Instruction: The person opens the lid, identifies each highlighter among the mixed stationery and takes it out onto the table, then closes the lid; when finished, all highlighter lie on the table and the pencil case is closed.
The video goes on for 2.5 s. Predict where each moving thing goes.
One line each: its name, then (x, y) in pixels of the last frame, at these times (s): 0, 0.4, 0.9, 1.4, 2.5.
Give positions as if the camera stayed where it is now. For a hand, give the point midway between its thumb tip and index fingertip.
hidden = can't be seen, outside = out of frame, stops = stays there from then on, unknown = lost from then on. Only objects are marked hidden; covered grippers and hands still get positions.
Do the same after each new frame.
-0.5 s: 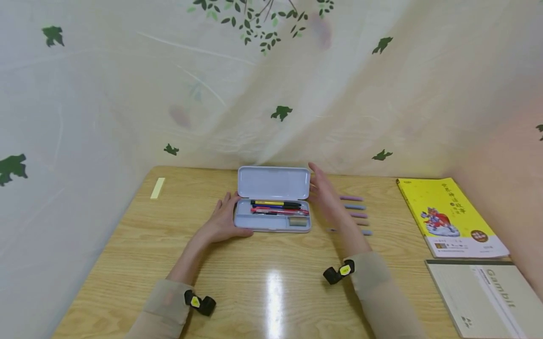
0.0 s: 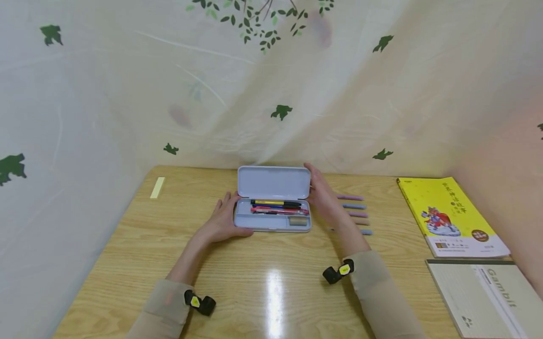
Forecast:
light blue hinged pencil case: (273, 199) (274, 200) (273, 204) (272, 208) (272, 213)
right hand: (310, 167) (308, 170) (304, 177) (295, 187) (290, 218)

